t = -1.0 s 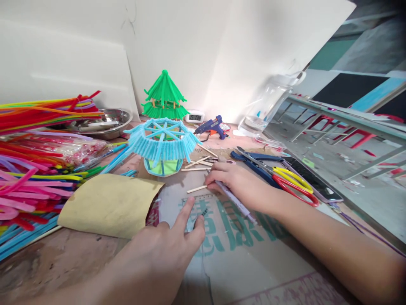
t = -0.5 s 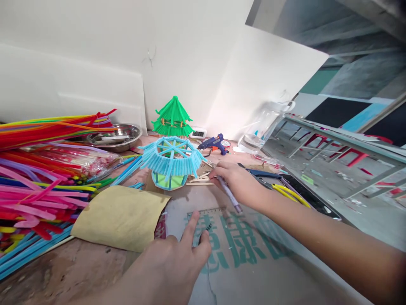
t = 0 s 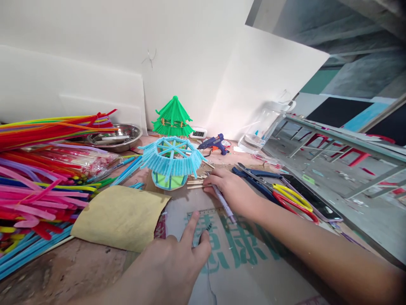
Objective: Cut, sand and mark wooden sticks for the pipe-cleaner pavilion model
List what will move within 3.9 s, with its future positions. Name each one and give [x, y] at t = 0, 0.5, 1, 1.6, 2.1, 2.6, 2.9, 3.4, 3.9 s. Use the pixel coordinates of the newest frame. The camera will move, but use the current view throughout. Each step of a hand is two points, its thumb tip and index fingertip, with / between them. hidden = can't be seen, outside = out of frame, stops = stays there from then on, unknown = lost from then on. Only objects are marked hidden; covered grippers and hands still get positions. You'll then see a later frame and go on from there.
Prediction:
purple pen: [223, 202] [234, 219] [232, 222] [236, 218] [254, 191] [239, 194] [259, 208] [233, 227] [230, 233]
short wooden stick: [199, 186] [202, 201] [200, 205] [203, 200] [202, 188] stops
short wooden stick: hidden hidden hidden hidden hidden [219, 180] [220, 190] [198, 208] [195, 209]
left hand: [187, 265]/[205, 236] [184, 269]/[206, 235] [187, 267]/[205, 236] [179, 268]/[205, 235] [175, 260]/[206, 235] [179, 267]/[205, 235] [184, 267]/[205, 234] [180, 268]/[204, 234] [180, 263]/[202, 234]
right hand: [207, 187]/[206, 189] [207, 199]/[208, 201] [208, 203]/[206, 205] [213, 198]/[214, 203] [232, 178]/[230, 181] [226, 182]/[225, 186] [230, 191]/[227, 194] [205, 206]/[201, 207] [206, 208]/[196, 211]

